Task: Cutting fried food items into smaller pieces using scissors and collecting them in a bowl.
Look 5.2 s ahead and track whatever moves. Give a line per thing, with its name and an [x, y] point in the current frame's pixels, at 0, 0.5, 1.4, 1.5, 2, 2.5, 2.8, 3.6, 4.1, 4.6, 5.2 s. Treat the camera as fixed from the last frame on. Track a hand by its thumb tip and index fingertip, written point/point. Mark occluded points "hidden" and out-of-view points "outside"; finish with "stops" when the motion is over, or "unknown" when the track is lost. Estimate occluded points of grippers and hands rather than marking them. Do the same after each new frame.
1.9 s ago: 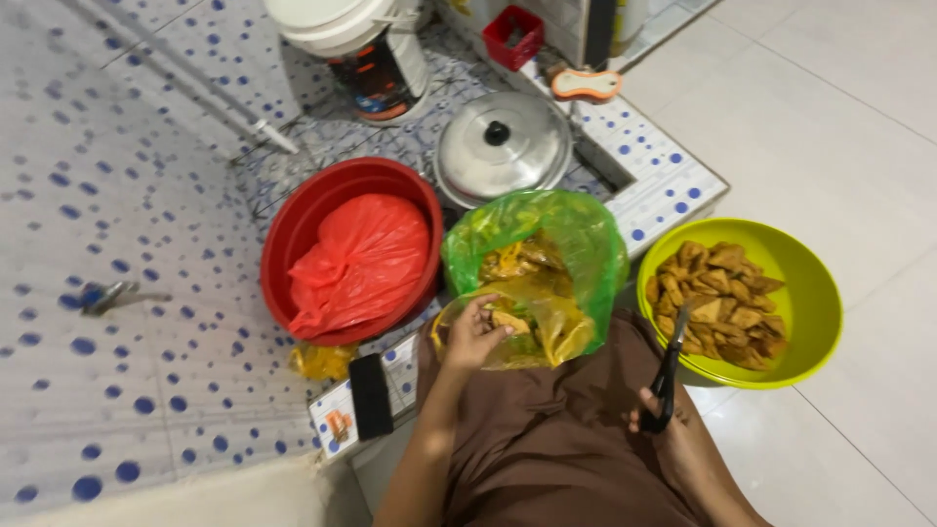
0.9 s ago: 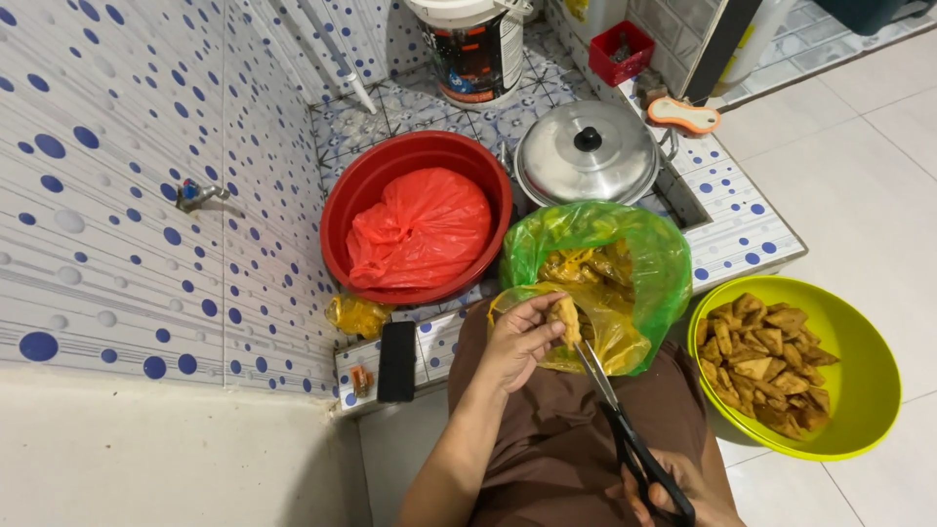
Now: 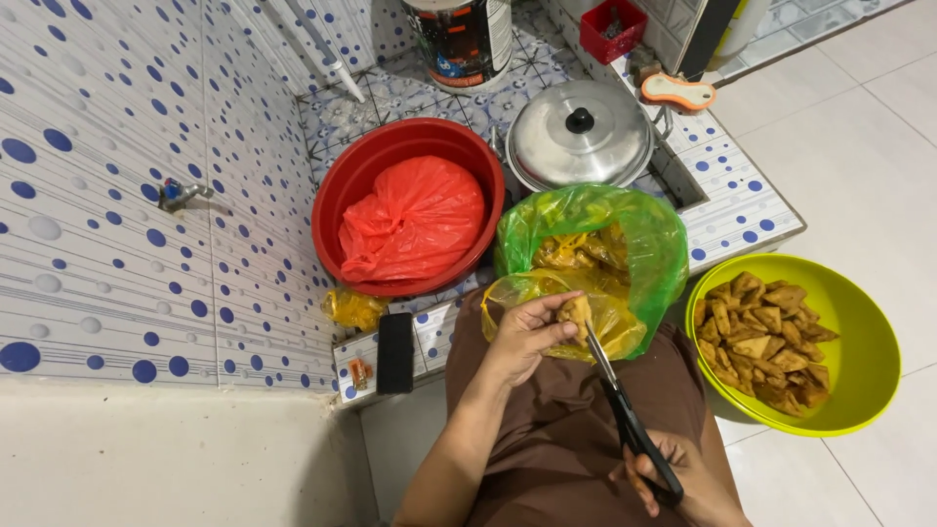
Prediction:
black-handled kitchen scissors: [622, 405] [633, 404] [752, 370] [820, 380] [912, 412] [830, 383] [814, 385] [805, 313] [736, 269] [729, 263] [789, 337]
triangular fried tofu piece: [577, 315] [591, 335] [628, 323] [666, 339] hidden hidden hidden hidden hidden hidden hidden
left hand: [571, 332]/[578, 295] [584, 349]/[595, 311] [619, 325]/[626, 303] [661, 336]/[669, 318] [757, 330]/[769, 302] [577, 317]/[585, 305] [580, 325]/[580, 320] [595, 324]/[583, 321] [837, 383]/[843, 306] outside [579, 347]/[583, 336]
right hand: [639, 456]/[632, 464] [656, 452]/[634, 463] [779, 434]/[725, 407] [831, 423]/[779, 418] [926, 447]/[846, 438] [836, 408]/[792, 418] [810, 408]/[776, 423] [767, 325]/[755, 345] [723, 292]/[708, 296] [714, 262]/[696, 280] [748, 354]/[759, 351]

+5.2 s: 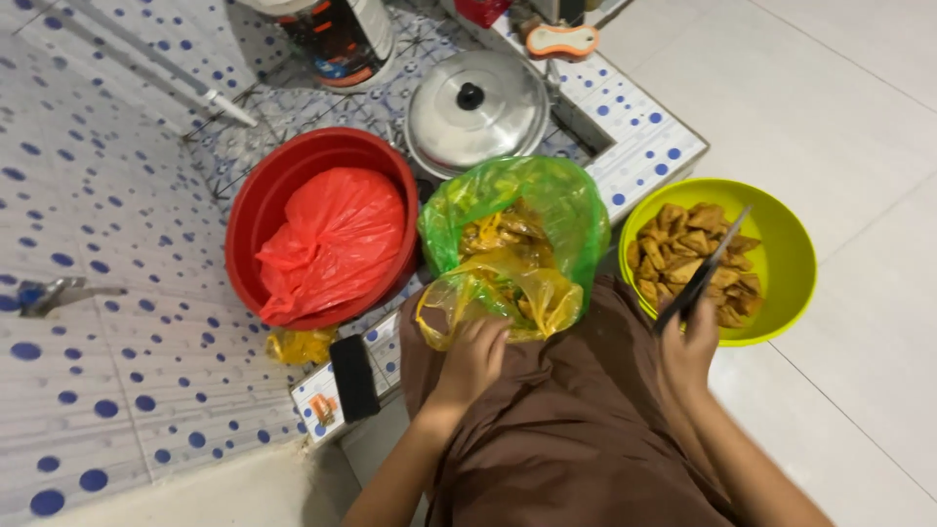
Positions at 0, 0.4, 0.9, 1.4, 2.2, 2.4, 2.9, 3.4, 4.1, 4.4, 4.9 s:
black-handled kitchen scissors: [700, 278] [660, 324] [625, 297] [647, 309] [585, 380] [571, 387] [562, 392] [565, 389] [566, 385] [566, 385] [570, 378]
triangular fried tofu piece: hidden hidden hidden hidden [492, 295] [496, 295] [496, 297] [505, 299] [505, 299] [509, 300] [521, 307]
left hand: [511, 336]/[513, 323] [572, 308]/[561, 302] [537, 307]/[537, 299] [545, 285]/[542, 302] [483, 312]/[493, 283] [487, 315]/[496, 285] [483, 307]/[490, 289] [495, 313]/[502, 286] [496, 314]/[500, 289] [503, 319]/[508, 293] [516, 324]/[521, 299]
right hand: [667, 304]/[676, 298] [602, 350]/[635, 338] [589, 318]/[610, 312] [615, 351]/[625, 346] [596, 433]/[585, 419] [587, 439]/[580, 436] [585, 434]/[575, 438] [593, 427]/[582, 444] [582, 417]/[588, 440] [589, 421]/[581, 442] [587, 412]/[585, 434]

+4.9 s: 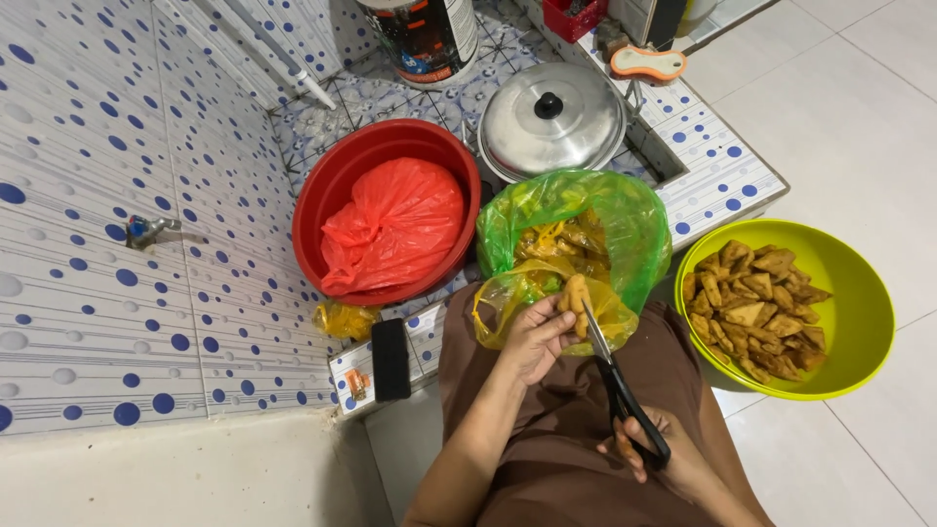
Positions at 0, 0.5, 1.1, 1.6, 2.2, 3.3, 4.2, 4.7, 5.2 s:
black-handled kitchen scissors: [616, 381] [626, 376] [636, 378] [843, 347] [850, 374] [805, 361] [614, 405] [612, 408] [612, 395]
triangular fried tofu piece: [575, 303] [584, 313] [576, 314] [673, 326] hidden hidden hidden hidden hidden
triangular fried tofu piece: hidden hidden hidden hidden hidden hidden [533, 302] [543, 310] [559, 308]
left hand: [569, 319]/[576, 296] [575, 328]/[580, 297] [565, 328]/[576, 294] [661, 332]/[675, 312] [660, 361]/[681, 355] [572, 311]/[571, 293] [519, 305]/[524, 279] [533, 316]/[541, 284] [554, 321]/[560, 289]
right hand: [631, 417]/[625, 439] [651, 409]/[631, 437] [666, 408]/[641, 437] [875, 363]/[812, 373] [873, 378]/[823, 392] [820, 371]/[784, 389] [648, 463]/[625, 459] [644, 457]/[627, 462] [638, 440]/[630, 455]

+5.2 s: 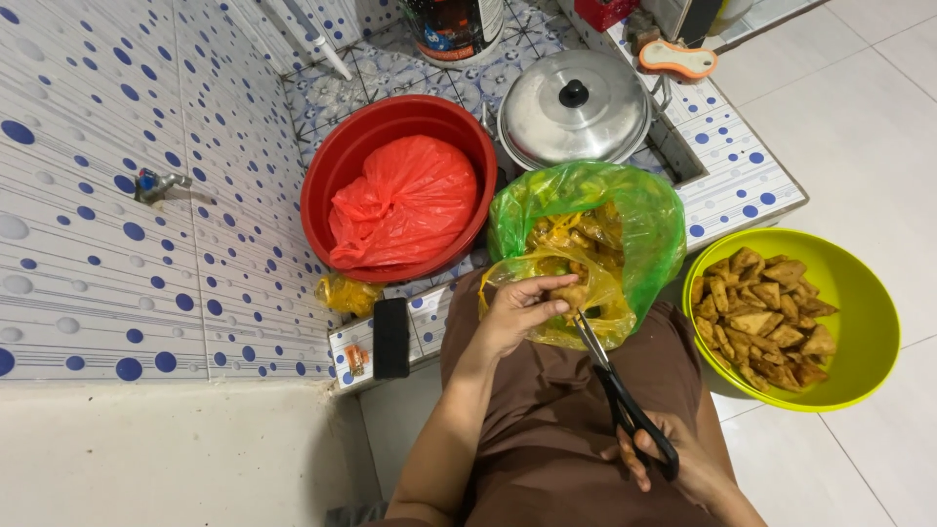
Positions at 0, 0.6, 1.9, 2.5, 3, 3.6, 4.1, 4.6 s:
black-handled kitchen scissors: [615, 386] [618, 392] [629, 376] [676, 391] outside [810, 345] [668, 328] [684, 342]
triangular fried tofu piece: [570, 296] [573, 301] [588, 311] [571, 301] [671, 368] [748, 355] [823, 342] [823, 342]
left hand: [563, 309]/[572, 277] [564, 307]/[571, 276] [582, 318]/[587, 294] [578, 305]/[587, 279] [702, 360]/[705, 352] [587, 299]/[592, 294] [612, 347]/[622, 348] [578, 293]/[570, 303]
right hand: [638, 432]/[627, 446] [629, 430]/[627, 446] [646, 413]/[633, 436] [729, 448]/[664, 440] outside/[863, 411] [760, 400]/[772, 388] [644, 340]/[661, 339] [655, 360]/[668, 353]

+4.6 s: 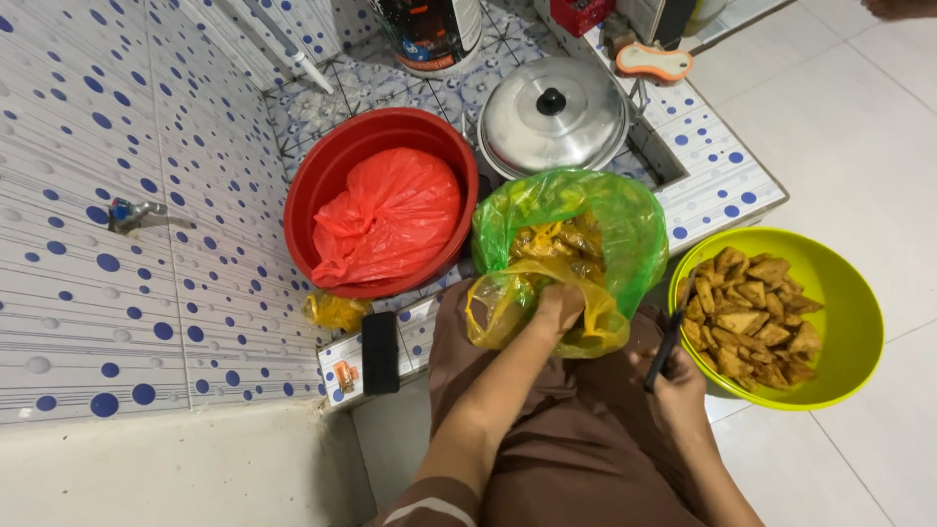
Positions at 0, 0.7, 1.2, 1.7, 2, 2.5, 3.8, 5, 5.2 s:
black-handled kitchen scissors: [668, 343] [619, 390] [603, 399] [602, 393] [604, 392] [614, 388] outside [800, 357] [794, 351]
triangular fried tofu piece: hidden [529, 287] [543, 296] [554, 302] [558, 299] [576, 320] [734, 331] hidden hidden
left hand: [565, 296]/[557, 305] [516, 294]/[523, 281] [535, 306]/[541, 287] [546, 314]/[551, 293] [547, 313]/[549, 295] [568, 331]/[572, 314] [730, 329]/[717, 324] [583, 295]/[583, 297] [585, 293]/[586, 298]
right hand: [639, 361]/[652, 355] [638, 451]/[611, 436] [623, 454]/[610, 449] [627, 439]/[614, 450] [613, 431]/[619, 446] [630, 429]/[616, 441] outside/[867, 428] [786, 388]/[762, 396] [782, 384]/[757, 391]

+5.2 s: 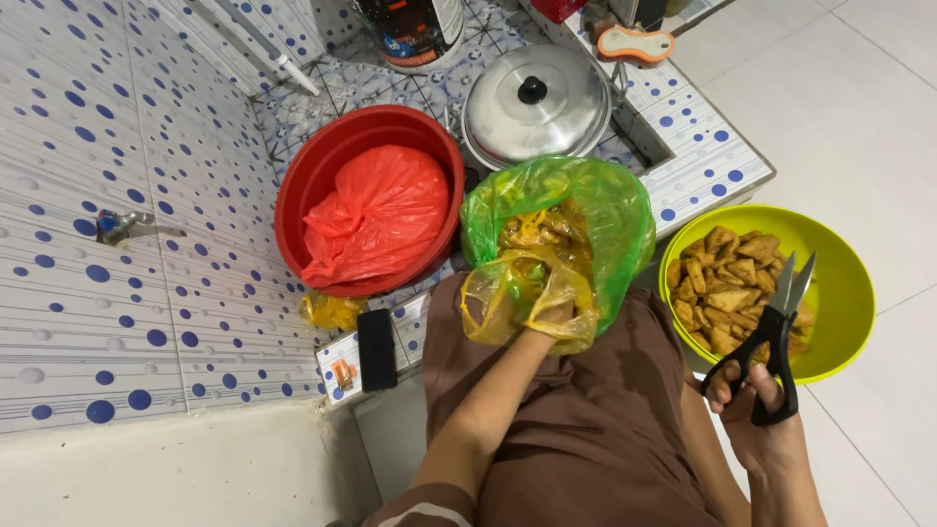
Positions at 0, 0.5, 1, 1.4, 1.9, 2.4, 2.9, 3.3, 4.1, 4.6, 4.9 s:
black-handled kitchen scissors: [772, 331] [767, 335] [645, 373] [609, 394] [593, 394] [599, 397] [599, 391] [603, 394] [605, 385] [616, 382] [770, 359]
triangular fried tofu piece: hidden hidden [520, 298] [530, 302] [526, 302] [539, 305] [549, 304] [555, 318] [552, 317] [553, 306] [628, 320]
left hand: [569, 285]/[572, 290] [547, 289]/[551, 289] [523, 313]/[522, 292] [521, 316]/[522, 275] [517, 314]/[522, 277] [531, 319]/[534, 292] [538, 324]/[540, 298] [544, 328]/[549, 306] [543, 328]/[550, 307] [545, 310]/[558, 290] [617, 325]/[632, 306]
right hand: [760, 364]/[738, 372] [754, 372]/[729, 380] [653, 426]/[632, 421] [632, 453]/[609, 445] [625, 462]/[608, 454] [634, 444]/[610, 452] [612, 435]/[618, 445] [626, 440]/[610, 448] [634, 422]/[620, 447] [640, 418]/[627, 423] [795, 418]/[745, 420]

